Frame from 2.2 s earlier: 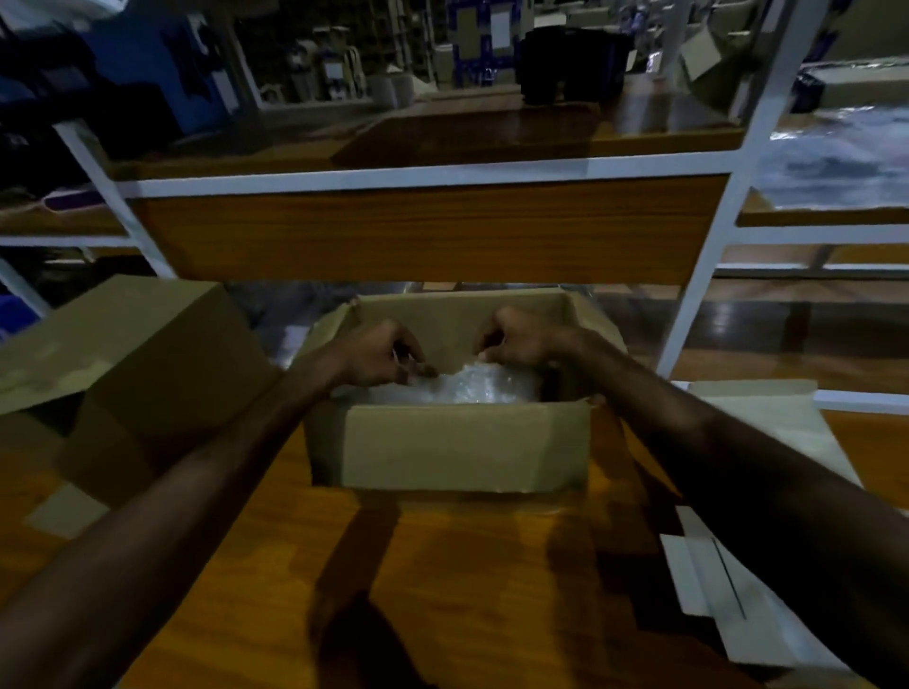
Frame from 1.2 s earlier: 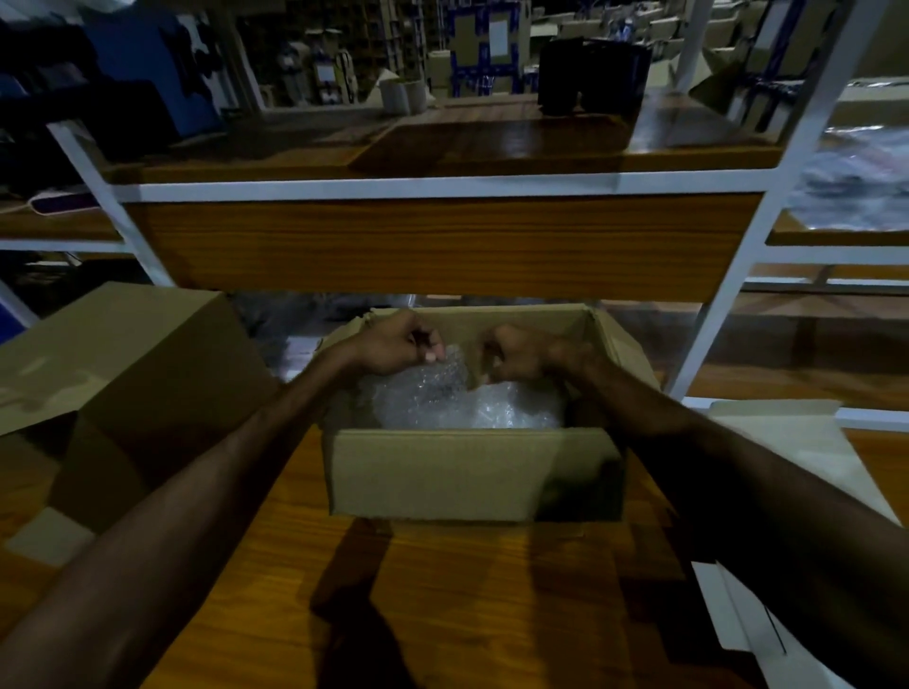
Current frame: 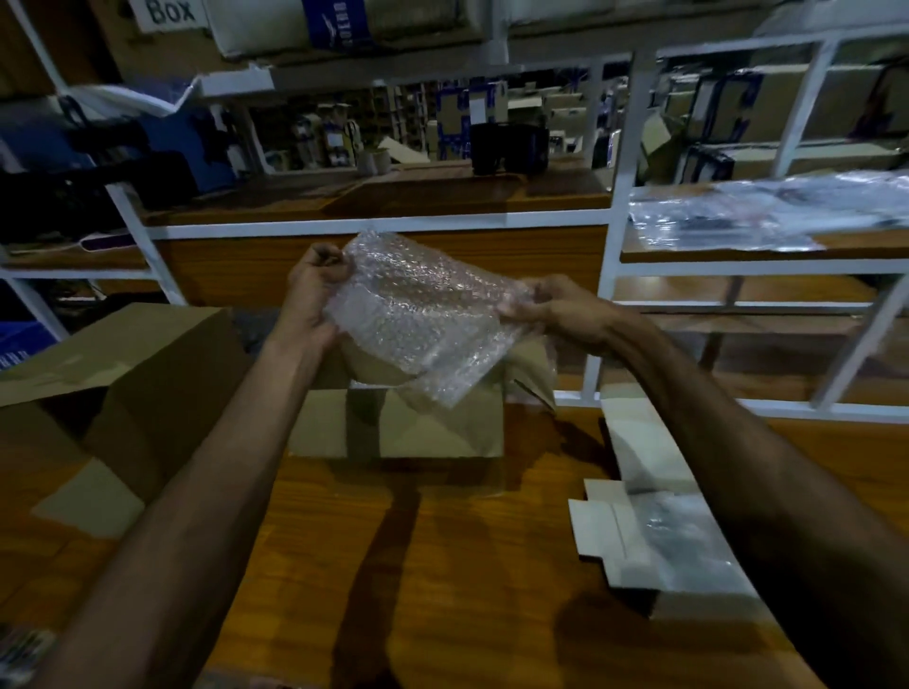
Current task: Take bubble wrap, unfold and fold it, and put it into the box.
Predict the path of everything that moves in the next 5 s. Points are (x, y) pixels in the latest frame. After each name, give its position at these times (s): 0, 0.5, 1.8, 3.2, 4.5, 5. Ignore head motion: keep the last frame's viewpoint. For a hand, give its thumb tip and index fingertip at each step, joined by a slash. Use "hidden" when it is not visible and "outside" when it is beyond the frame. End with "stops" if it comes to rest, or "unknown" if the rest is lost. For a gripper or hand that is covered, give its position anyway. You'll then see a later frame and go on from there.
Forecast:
long bubble wrap sheet: (423, 313) (509, 485) (461, 650) (546, 653) (604, 651) (613, 669)
left hand: (352, 267)/(346, 253) (354, 422)/(341, 413) (322, 625)/(303, 613) (522, 654)/(528, 625) outside/(602, 633) outside/(615, 673)
right hand: (504, 312)/(499, 317) (636, 468)/(630, 462) outside/(554, 624) (602, 673)/(619, 620) (635, 681)/(631, 657) (648, 625)/(653, 624)

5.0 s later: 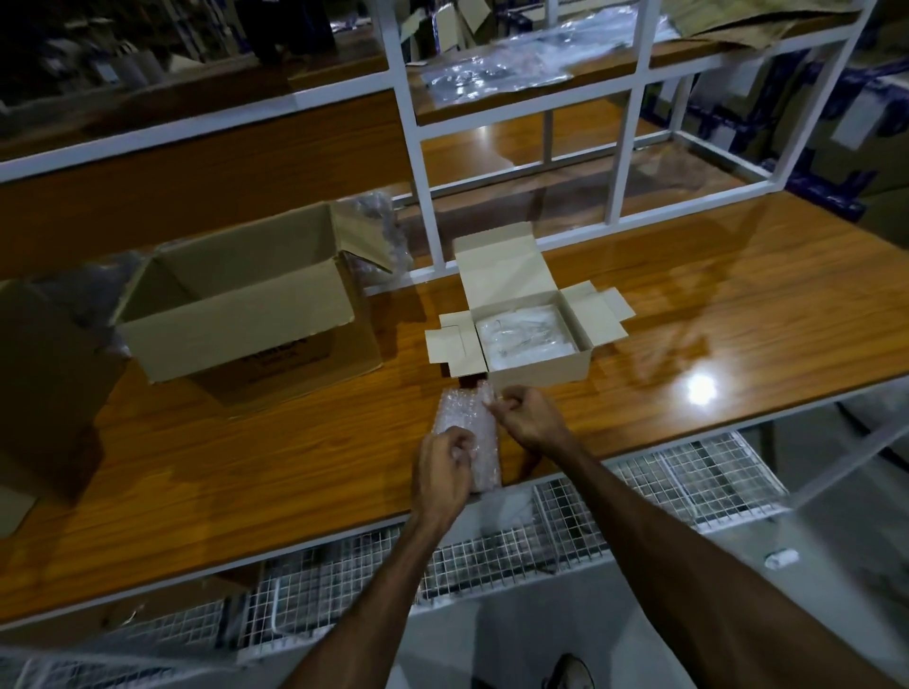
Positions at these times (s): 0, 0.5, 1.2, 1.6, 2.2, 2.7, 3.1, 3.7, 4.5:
long bubble wrap sheet: (470, 436) (483, 442) (522, 376) (516, 353) (499, 311) (492, 314) (498, 329) (500, 337) (495, 340)
left hand: (463, 458)/(472, 438) (463, 461)/(460, 449) (511, 386)/(481, 332) (512, 377)/(490, 341) (480, 327)/(468, 321) (493, 344)/(489, 333) (509, 353)/(500, 349) (509, 351)/(502, 349) (497, 358)/(494, 361)
right hand: (484, 396)/(494, 399) (499, 412)/(510, 390) (553, 350)/(560, 352) (551, 328)/(541, 347) (512, 304)/(513, 287) (490, 303)/(488, 293) (490, 311)/(481, 310) (497, 317)/(482, 321) (491, 321)/(488, 312)

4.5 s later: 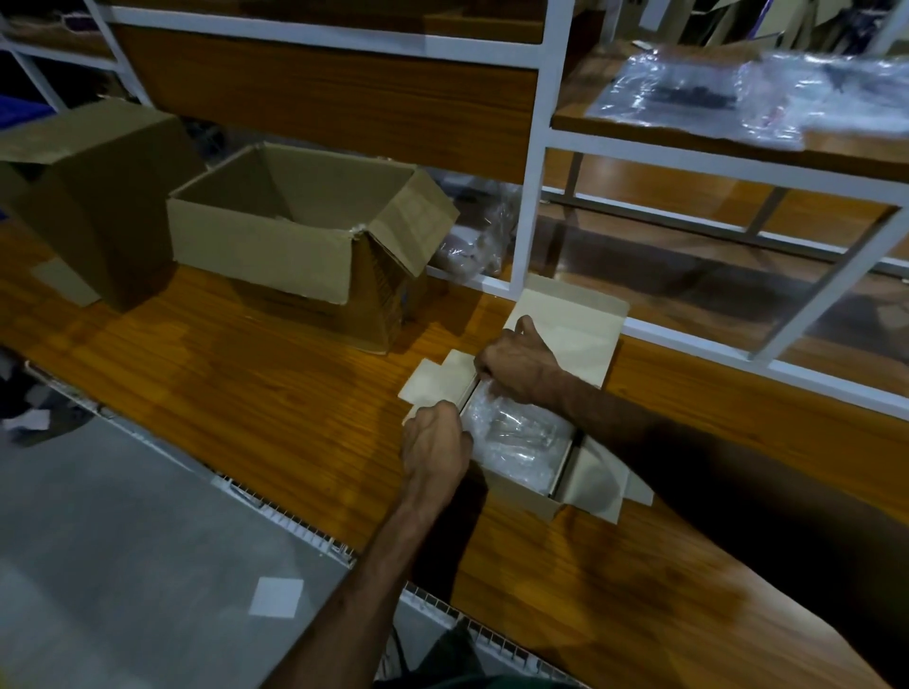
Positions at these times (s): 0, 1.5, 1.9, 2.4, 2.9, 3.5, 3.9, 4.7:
left hand: (464, 431)/(457, 433) (457, 421)/(452, 409) (466, 438)/(421, 379) (466, 442)/(418, 383) (471, 452)/(428, 382) (466, 447)/(429, 380) (452, 441)/(414, 379) (473, 449)/(406, 365)
right hand: (497, 387)/(495, 377) (493, 423)/(469, 401) (503, 387)/(493, 386) (482, 406)/(488, 387) (510, 384)/(489, 393) (506, 402)/(489, 399) (521, 383)/(497, 373) (531, 385)/(502, 381)

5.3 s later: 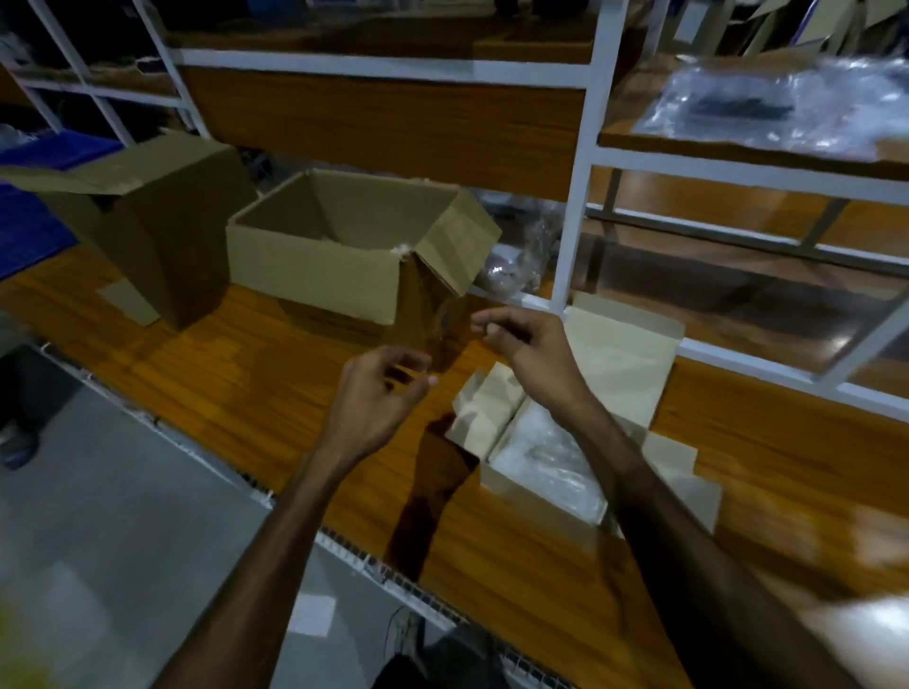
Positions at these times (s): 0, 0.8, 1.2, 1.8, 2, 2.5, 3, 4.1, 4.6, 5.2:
bubble wrap sheet: hidden (382, 239) (399, 245) (401, 238) (387, 221) (355, 190) (359, 153) (481, 360) (476, 420) (363, 378)
left hand: (435, 374)/(429, 361) (357, 240)/(367, 227) (392, 254)/(392, 249) (400, 224)/(404, 218) (381, 201)/(376, 196) (351, 151)/(339, 153) (347, 95)/(345, 92) (426, 313)/(403, 317) (412, 374)/(411, 379) (306, 351)/(372, 352)
right hand: (493, 328)/(475, 318) (384, 206)/(378, 210) (381, 200)/(392, 223) (403, 188)/(393, 185) (396, 187)/(401, 154) (371, 148)/(377, 146) (422, 82)/(422, 103) (600, 254)/(602, 274) (584, 365)/(583, 357) (424, 347)/(414, 342)

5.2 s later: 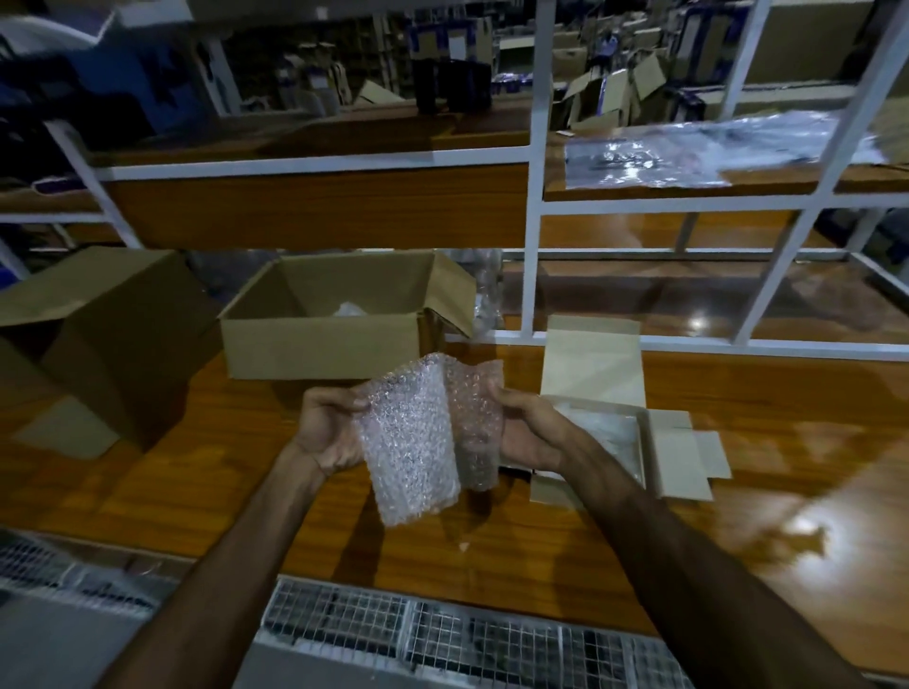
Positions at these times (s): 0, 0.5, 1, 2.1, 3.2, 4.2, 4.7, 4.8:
bubble wrap sheet: (430, 433) (413, 431) (450, 443) (543, 393) (601, 391) (624, 398) (628, 423) (633, 435)
left hand: (375, 423)/(444, 404) (367, 379)/(389, 365) (405, 386)/(449, 371) (488, 369)/(473, 347) (596, 395)/(569, 369) (627, 416)/(597, 387) (626, 450)/(623, 440) (632, 465)/(629, 446)
right hand: (478, 391)/(455, 392) (470, 386)/(448, 387) (494, 399)/(473, 394) (589, 365)/(592, 365) (623, 370)/(607, 360) (644, 375)/(632, 360) (632, 410)/(624, 398) (634, 418)/(623, 407)

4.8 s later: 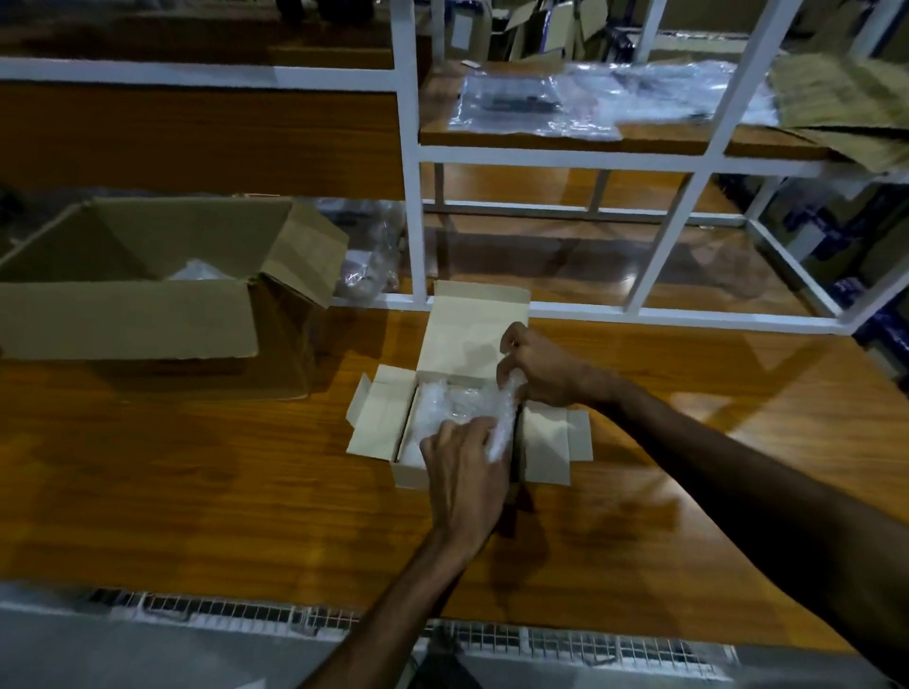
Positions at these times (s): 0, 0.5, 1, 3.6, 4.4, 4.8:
bubble wrap sheet: (504, 416) (513, 427) (509, 437) stops
left hand: (500, 450)/(497, 429) (514, 459)/(516, 456) (499, 456)/(497, 460) (506, 471)/(506, 484) (513, 485)/(507, 483) (501, 481)/(497, 465)
right hand: (509, 398)/(499, 386) (512, 415)/(492, 419) (507, 419)/(496, 419) (515, 425)/(506, 421) (518, 410)/(511, 407) (525, 402)/(496, 408)

